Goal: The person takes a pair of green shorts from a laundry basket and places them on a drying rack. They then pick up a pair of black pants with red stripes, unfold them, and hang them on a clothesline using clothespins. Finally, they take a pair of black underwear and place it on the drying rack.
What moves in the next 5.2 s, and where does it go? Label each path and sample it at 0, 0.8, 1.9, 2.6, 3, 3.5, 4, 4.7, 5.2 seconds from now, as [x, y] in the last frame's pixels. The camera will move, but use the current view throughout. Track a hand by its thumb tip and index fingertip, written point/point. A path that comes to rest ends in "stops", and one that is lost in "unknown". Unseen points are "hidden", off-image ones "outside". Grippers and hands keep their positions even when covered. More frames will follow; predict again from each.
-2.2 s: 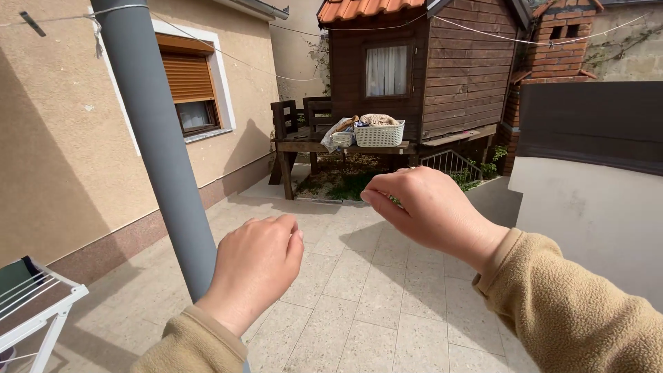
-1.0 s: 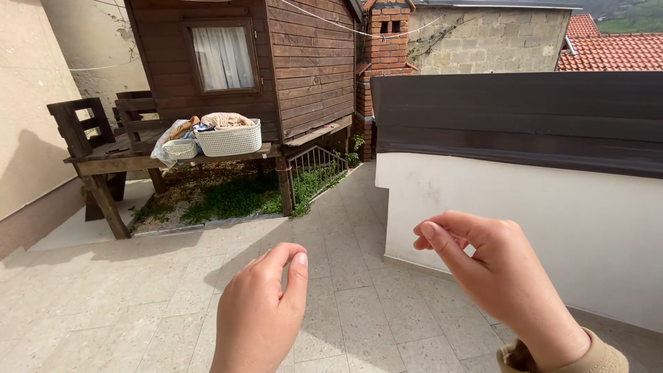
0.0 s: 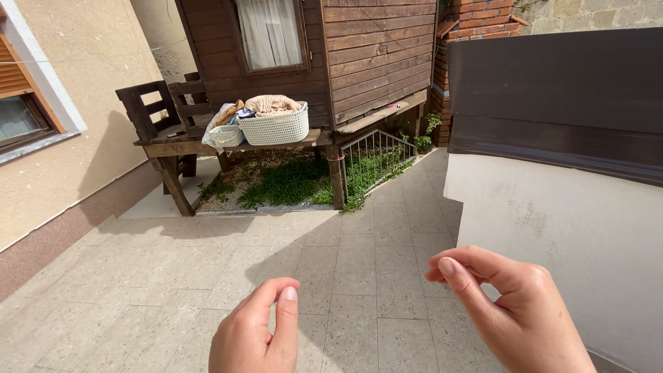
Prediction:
black underwear with grey lettered waistband: hidden hidden hidden hidden [260, 109] [260, 109] [260, 119] [255, 101] [249, 86]
left hand: [288, 293]/[300, 292] [256, 172]/[268, 175] [279, 128]/[283, 131] [267, 99]/[271, 103] [260, 106]/[263, 109] [252, 100]/[255, 104] [248, 103]/[250, 107] [254, 102]/[253, 104] [264, 97]/[254, 94]
right hand: [446, 266]/[430, 283] [346, 147]/[340, 155] [329, 104]/[326, 110] [307, 84]/[305, 88] [298, 86]/[297, 89] [280, 85]/[279, 89] [264, 120]/[267, 122] [266, 101]/[267, 103] [261, 75]/[262, 76]

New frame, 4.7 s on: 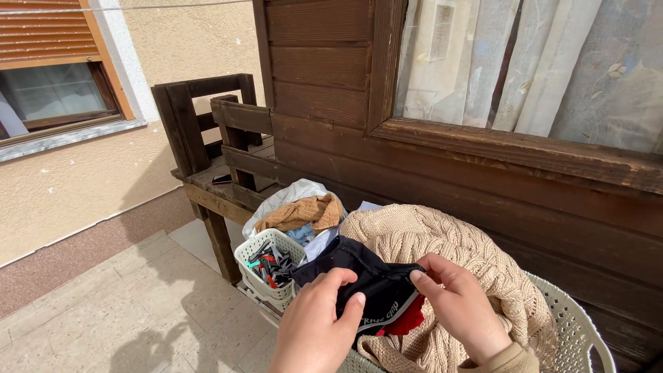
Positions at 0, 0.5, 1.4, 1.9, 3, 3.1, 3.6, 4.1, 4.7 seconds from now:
black underwear with grey lettered waistband: [368, 285] [359, 244] [314, 314] outside outside hidden outside outside outside
left hand: [360, 294]/[355, 282] [411, 294]/[373, 249] [308, 251]/[308, 227] outside unknown
right hand: [413, 271]/[415, 288] [436, 198]/[440, 210] [318, 172]/[314, 168] [184, 238]/[187, 246] outside outside outside outside outside

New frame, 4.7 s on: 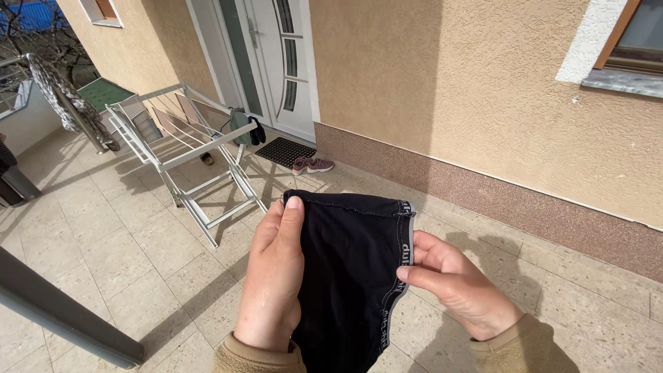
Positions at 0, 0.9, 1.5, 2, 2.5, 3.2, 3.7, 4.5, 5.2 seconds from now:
black underwear with grey lettered waistband: [347, 275] [343, 123] [353, 80] [332, 59] [307, 57] [285, 43] [274, 50] [230, 62] [220, 86]
left hand: [292, 200]/[288, 198] [318, 109]/[287, 106] [322, 76]/[324, 80] [303, 48]/[299, 52] [282, 46]/[283, 47] [263, 37]/[259, 39] [254, 48]/[253, 49] [213, 72]/[215, 72] [219, 94]/[220, 93]
right hand: [398, 270]/[395, 238] [350, 84]/[350, 82] [364, 49]/[364, 48] [341, 32]/[338, 32] [316, 38]/[311, 38] [288, 29]/[282, 26] [270, 33]/[264, 31] [220, 47]/[213, 45] [206, 79]/[196, 83]

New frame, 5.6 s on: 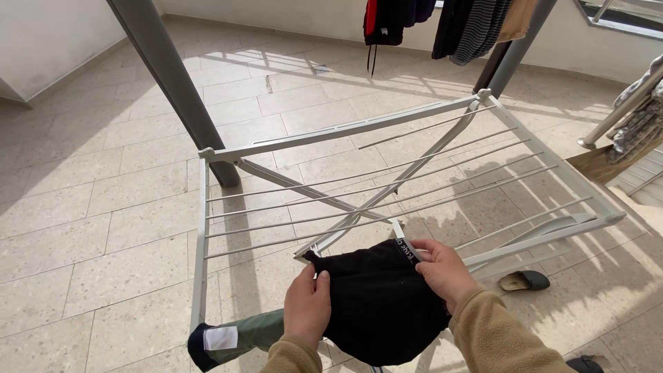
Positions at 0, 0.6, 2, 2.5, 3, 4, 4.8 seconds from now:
black underwear with grey lettered waistband: [378, 298] [371, 306] [365, 311] [361, 314] [358, 320] [358, 320] hidden
left hand: [324, 273]/[326, 284] [330, 295]/[322, 296] [335, 327]/[332, 297] [337, 333]/[329, 296] [337, 331]/[328, 300] [204, 334]/[193, 305] outside
right hand: [417, 274]/[403, 246] [410, 282]/[414, 277] [400, 308]/[385, 282] [392, 311]/[384, 280] [394, 308]/[386, 281] [257, 288]/[245, 273] outside

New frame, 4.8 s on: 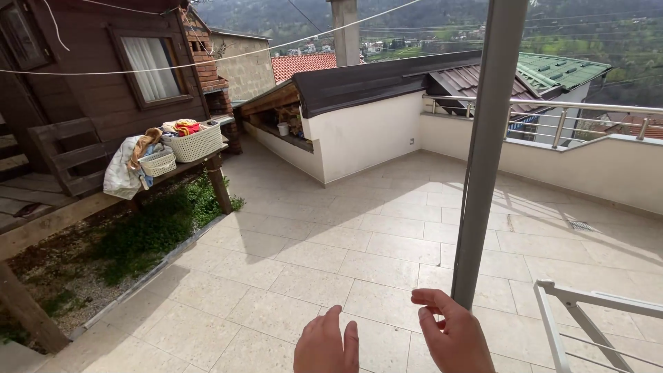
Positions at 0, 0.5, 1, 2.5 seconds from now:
left hand: [352, 325]/[337, 308] [280, 296]/[269, 290] [280, 243]/[270, 241] [297, 172]/[296, 176]
right hand: [424, 310]/[412, 297] [349, 262]/[340, 256] [340, 209]/[332, 208] [337, 163]/[333, 163]

